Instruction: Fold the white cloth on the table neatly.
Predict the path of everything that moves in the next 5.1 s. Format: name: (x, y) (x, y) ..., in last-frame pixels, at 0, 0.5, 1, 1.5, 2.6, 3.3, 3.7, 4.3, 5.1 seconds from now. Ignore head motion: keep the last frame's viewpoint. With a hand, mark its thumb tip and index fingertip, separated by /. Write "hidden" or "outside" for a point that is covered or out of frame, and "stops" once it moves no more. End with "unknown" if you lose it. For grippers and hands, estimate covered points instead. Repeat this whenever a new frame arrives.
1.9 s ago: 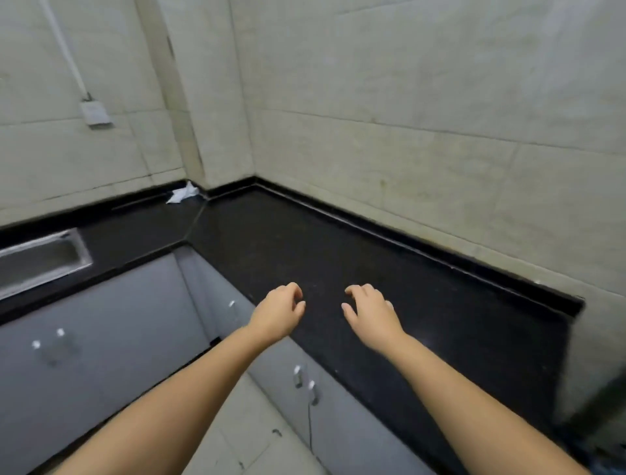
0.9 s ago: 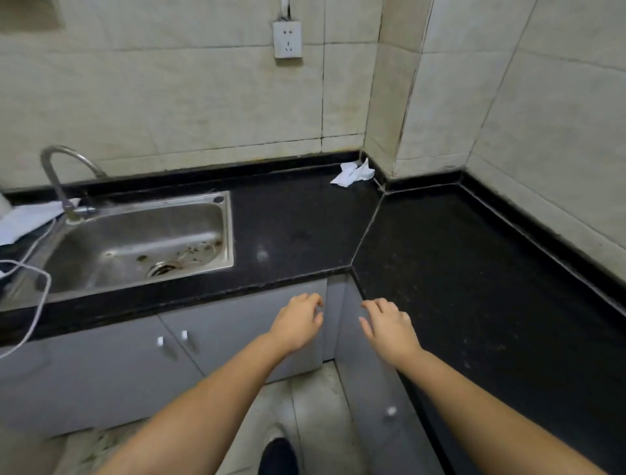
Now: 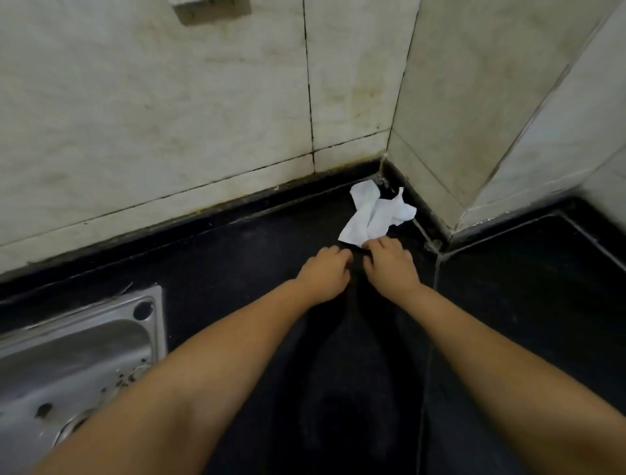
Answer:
white cloth: (375, 213) (377, 216) (327, 306) (313, 323) (313, 391) (302, 399) (318, 402) (344, 378) (343, 390)
left hand: (345, 267)/(346, 260) (353, 247)/(352, 245) (261, 290)/(262, 296) (211, 280)/(224, 279) (249, 359)/(252, 361) (246, 413)/(229, 407) (255, 408)/(254, 409) (374, 403)/(373, 394) (338, 401)/(326, 354)
right hand: (366, 256)/(366, 243) (371, 249)/(374, 248) (390, 297)/(387, 295) (406, 270)/(391, 280) (370, 360)/(377, 371) (245, 363)/(243, 345) (268, 352)/(260, 349) (377, 354)/(369, 353) (353, 394)/(357, 352)

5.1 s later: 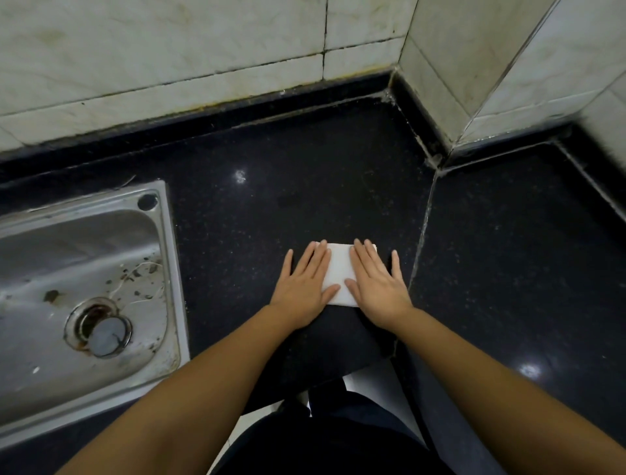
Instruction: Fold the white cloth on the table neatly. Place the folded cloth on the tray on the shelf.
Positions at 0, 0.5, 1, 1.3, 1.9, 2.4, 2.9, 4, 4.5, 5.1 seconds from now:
white cloth: (339, 273) (347, 274) (363, 242) (425, 303) outside hidden hidden hidden hidden hidden
left hand: (335, 281)/(326, 244) (327, 259)/(308, 251) (339, 227)/(335, 227) (393, 279)/(400, 274) outside unknown
right hand: (348, 276)/(354, 245) (368, 263)/(385, 258) (387, 241)/(383, 242) (462, 315)/(455, 305) outside unknown

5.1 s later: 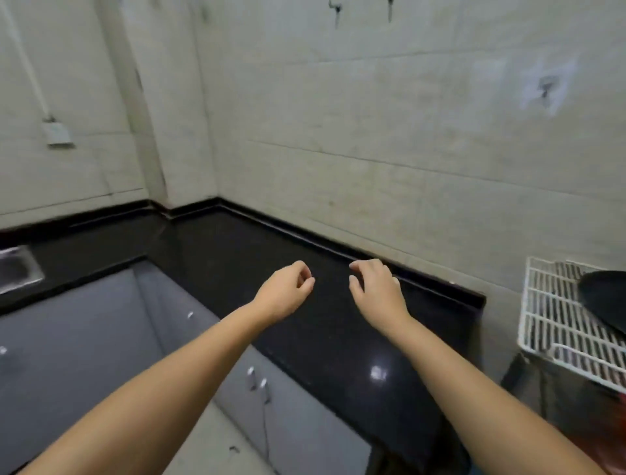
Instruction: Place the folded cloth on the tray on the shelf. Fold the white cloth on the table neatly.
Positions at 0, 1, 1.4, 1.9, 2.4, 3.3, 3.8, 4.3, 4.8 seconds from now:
white cloth: hidden outside outside outside outside outside outside outside (86, 205)
left hand: (313, 278)/(309, 280) outside outside outside outside outside outside outside (51, 207)/(55, 210)
right hand: (352, 274)/(352, 263) outside outside outside outside outside outside (4, 206)/(5, 205) (117, 196)/(115, 195)

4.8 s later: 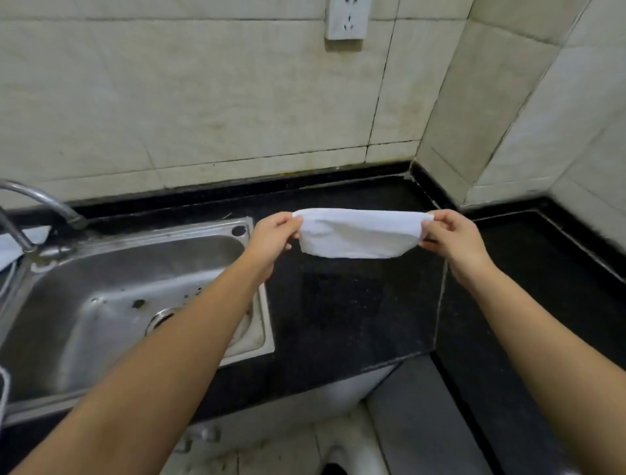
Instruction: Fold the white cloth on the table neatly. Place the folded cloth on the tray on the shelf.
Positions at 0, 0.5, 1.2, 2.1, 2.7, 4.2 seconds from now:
white cloth: (360, 232) (353, 309) (357, 304) (330, 298) (331, 297) (485, 436)
left hand: (298, 219)/(304, 228) (304, 306)/(304, 313) (346, 290)/(346, 279) (320, 305)/(326, 306) (310, 281)/(299, 278) (461, 397)/(462, 410)
right hand: (424, 221)/(420, 219) (402, 313)/(400, 315) (394, 285)/(393, 278) (338, 272)/(336, 275) (346, 259)/(349, 265) (537, 470)/(521, 465)

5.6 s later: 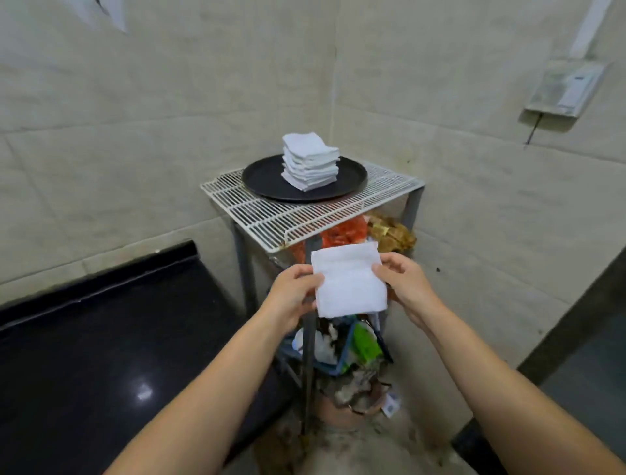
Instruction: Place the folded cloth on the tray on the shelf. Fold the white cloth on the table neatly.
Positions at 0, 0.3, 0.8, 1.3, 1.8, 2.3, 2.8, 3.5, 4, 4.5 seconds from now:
white cloth: (348, 280) (333, 181) (302, 152) (291, 154) (291, 154) hidden hidden hidden hidden hidden
left hand: (322, 276)/(324, 272) (312, 174)/(309, 170) (294, 146)/(286, 138) (287, 142)/(273, 140) (125, 282)/(106, 278) unknown
right hand: (372, 266)/(367, 262) (350, 167)/(347, 162) (318, 141)/(318, 135) (319, 129)/(318, 126) (170, 233)/(153, 228) unknown

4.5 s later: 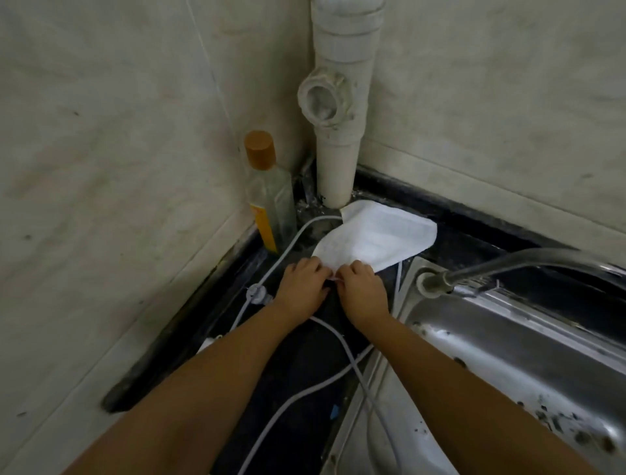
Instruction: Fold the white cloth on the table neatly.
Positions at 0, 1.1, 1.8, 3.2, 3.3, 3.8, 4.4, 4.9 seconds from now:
white cloth: (377, 238) outside outside outside outside outside outside outside
left hand: (327, 284)/(329, 270) outside outside outside outside outside unknown

